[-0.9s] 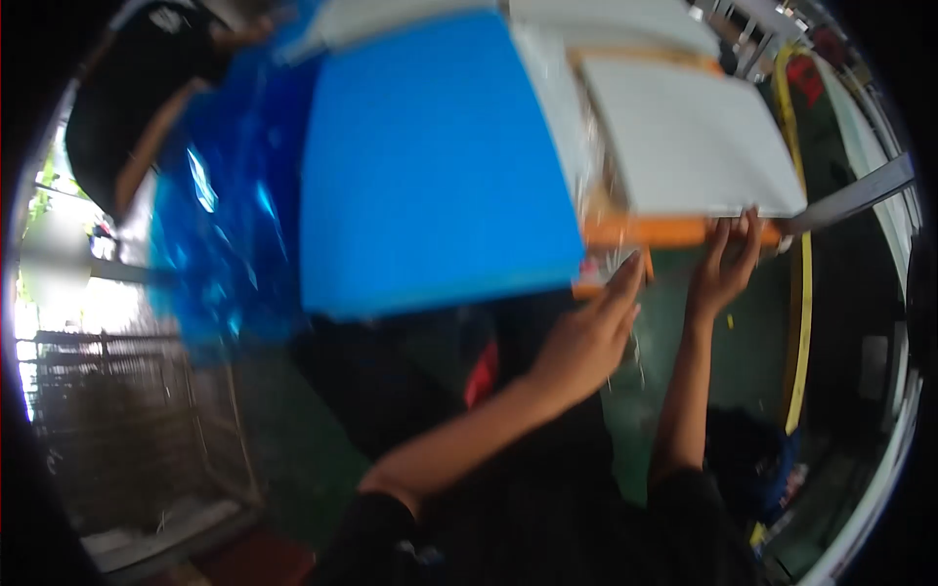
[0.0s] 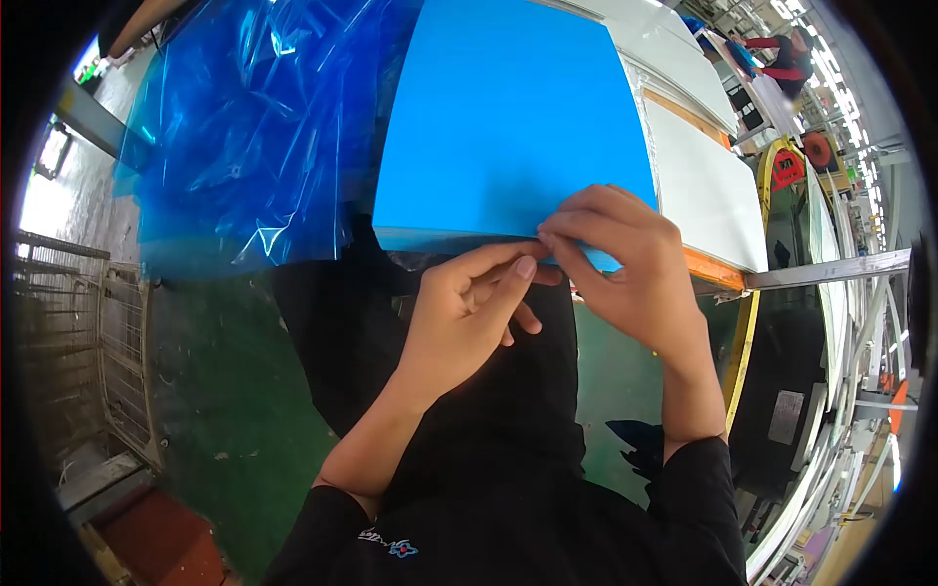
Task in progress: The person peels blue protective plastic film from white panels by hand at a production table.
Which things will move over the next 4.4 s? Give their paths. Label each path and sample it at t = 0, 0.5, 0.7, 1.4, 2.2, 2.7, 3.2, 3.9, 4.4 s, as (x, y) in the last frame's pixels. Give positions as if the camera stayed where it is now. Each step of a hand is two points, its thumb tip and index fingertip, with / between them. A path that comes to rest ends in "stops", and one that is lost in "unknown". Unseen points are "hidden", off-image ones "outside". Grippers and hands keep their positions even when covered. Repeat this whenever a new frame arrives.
white panel: (513, 125) (509, 100) (514, 80) (512, 234) (343, 318) (278, 354) (277, 349) (674, 161) (705, 187)
blue protective film: (513, 125) (508, 96) (520, 69) (684, 207) (442, 28) outside (138, 51) hidden hidden
left hand: (531, 262)/(542, 250) (563, 271)/(557, 224) (602, 211)/(554, 131) (384, 340)/(389, 287) unknown
right hand: (560, 241)/(559, 232) (597, 204)/(599, 182) (631, 181)/(622, 151) (790, 176)/(770, 162) unknown

